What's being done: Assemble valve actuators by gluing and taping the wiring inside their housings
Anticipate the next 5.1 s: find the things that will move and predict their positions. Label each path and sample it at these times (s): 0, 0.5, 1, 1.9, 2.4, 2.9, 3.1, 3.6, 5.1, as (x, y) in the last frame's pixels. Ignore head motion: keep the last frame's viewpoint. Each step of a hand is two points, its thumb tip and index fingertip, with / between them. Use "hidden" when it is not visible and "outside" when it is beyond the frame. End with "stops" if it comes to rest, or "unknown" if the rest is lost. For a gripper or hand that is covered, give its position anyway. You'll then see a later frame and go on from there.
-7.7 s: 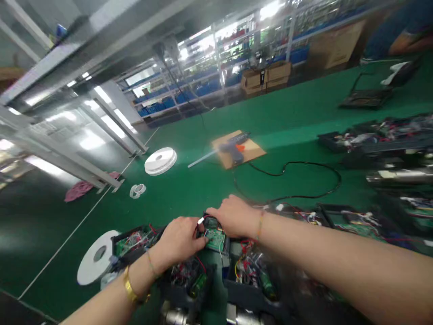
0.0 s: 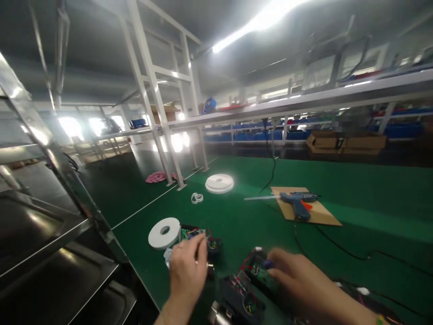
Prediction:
white foam tape roll: (164, 232) (158, 229) (156, 234) (160, 221) (255, 236) (258, 240) (255, 240) (256, 240) (170, 236)
small blue wired component: (268, 265) (278, 261) (281, 265) (284, 259) (288, 256) (285, 254) (284, 254) (284, 254) (276, 263)
left hand: (203, 238)/(205, 233) (171, 235)/(169, 227) (169, 243)/(167, 232) (166, 232)/(163, 217) (272, 254)/(264, 231) (269, 256)/(269, 238) (269, 257)/(270, 237) (272, 257)/(273, 241) (173, 229)/(171, 227)
right hand: (274, 265)/(271, 268) (274, 264)/(277, 271) (278, 268)/(280, 273) (285, 265)/(286, 267) (290, 265)/(290, 265) (286, 263)/(284, 262) (286, 263)/(284, 261) (286, 262)/(285, 261) (282, 273)/(274, 264)

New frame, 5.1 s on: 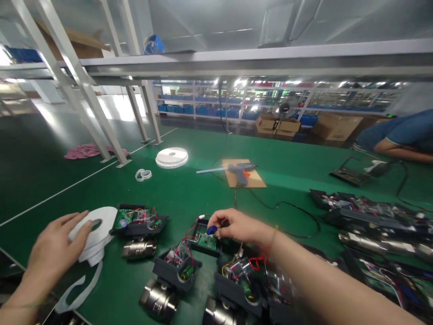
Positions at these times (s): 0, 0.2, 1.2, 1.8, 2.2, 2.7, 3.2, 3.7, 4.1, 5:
small blue wired component: (212, 230) (212, 233) (213, 233) (217, 242) (220, 244) (221, 244) (220, 242) (220, 243) (221, 243) hidden
left hand: (91, 220)/(92, 216) (165, 226)/(166, 219) (211, 235)/(215, 233) (215, 247)/(215, 248) (217, 257)/(222, 256) (218, 256)/(223, 258) unknown
right hand: (216, 237)/(210, 232) (217, 237)/(209, 234) (219, 231)/(216, 232) (220, 235)/(214, 235) (222, 237)/(213, 236) (222, 237)/(214, 235) (223, 236)/(222, 234) (222, 231)/(221, 234) (226, 237)/(224, 240) (215, 220)/(210, 223)

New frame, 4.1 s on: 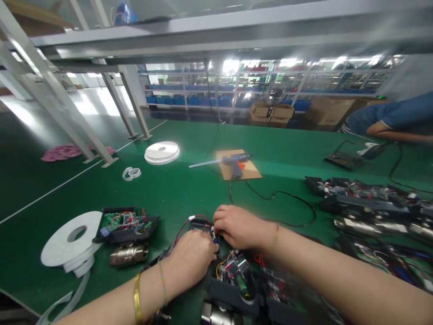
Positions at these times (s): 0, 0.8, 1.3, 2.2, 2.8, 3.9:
black valve actuator with wired lid: (129, 230) (129, 230) (132, 226) (134, 219) (123, 218) (146, 235)
small blue wired component: (105, 232) (105, 232) (105, 232) (112, 239) (90, 211) hidden
left hand: (213, 254)/(210, 259) (174, 239)/(181, 230) (114, 208)/(110, 206) (102, 215)/(97, 204) (90, 203)/(77, 194) (149, 206)/(148, 209)
right hand: (221, 235)/(219, 237) (208, 219)/(203, 222) (134, 251)/(144, 217) (136, 241)/(148, 214) (144, 242)/(138, 213) (145, 245)/(154, 236)

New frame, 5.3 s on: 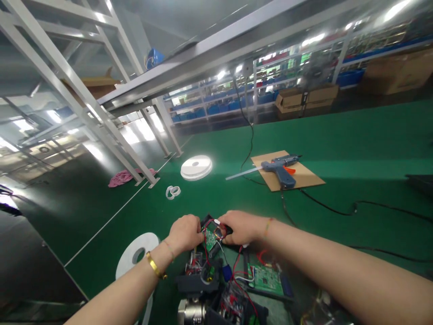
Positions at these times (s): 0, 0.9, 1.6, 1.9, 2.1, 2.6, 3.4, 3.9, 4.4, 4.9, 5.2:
black valve actuator with wired lid: (204, 264) (204, 265) (207, 259) (208, 258) (205, 256) (206, 260) (200, 256) (198, 270) (182, 281) stops
small blue wired component: (227, 273) (227, 273) (227, 273) (227, 273) (227, 273) (227, 273) (220, 258) (196, 238) (203, 237) (207, 230) (209, 226)
left hand: (204, 233)/(197, 234) (198, 232)/(204, 233) (213, 271)/(198, 243) (215, 265)/(199, 236) (209, 268)/(199, 234) (201, 288)/(205, 232) (224, 263)/(216, 258) (197, 238)/(201, 240) (203, 237)/(206, 237) (160, 242)/(146, 242) (156, 260)/(149, 251)
right hand: (228, 242)/(225, 238) (230, 239)/(225, 230) (227, 245)/(222, 247) (225, 244)/(223, 243) (225, 246)/(224, 244) (229, 247)/(222, 246) (215, 247)/(219, 246) (221, 241)/(214, 244) (209, 244)/(199, 235) (207, 235)/(206, 237) (208, 232)/(208, 234)

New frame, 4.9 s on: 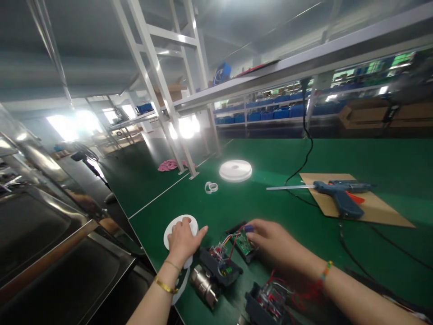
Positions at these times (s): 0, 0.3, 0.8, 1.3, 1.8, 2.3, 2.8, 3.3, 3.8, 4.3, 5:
white foam tape roll: (181, 232) (180, 232) (181, 232) (180, 232) (208, 211) (232, 221) (238, 221) (239, 222) (237, 220) (236, 220) (213, 203)
small blue wired component: (248, 229) (251, 226) (253, 226) (253, 226) (254, 224) (252, 226) (250, 226) (251, 225) (253, 226) (253, 225) (259, 225)
left hand: (201, 226)/(188, 221) (194, 240)/(188, 230) (195, 240)/(188, 230) (192, 241)/(189, 231) (210, 220)/(208, 209) (234, 232)/(235, 218) (240, 233)/(244, 216) (238, 236)/(244, 212) (243, 231)/(244, 210) (245, 232)/(245, 210) (229, 211)/(216, 191)
right hand: (248, 233)/(245, 235) (251, 231)/(248, 233) (252, 231)/(250, 233) (253, 231)/(250, 231) (255, 231)/(252, 229) (253, 233)/(249, 230) (252, 232)/(250, 230) (252, 231)/(251, 229) (255, 231)/(253, 232) (255, 231)/(253, 231) (255, 225)/(260, 235)

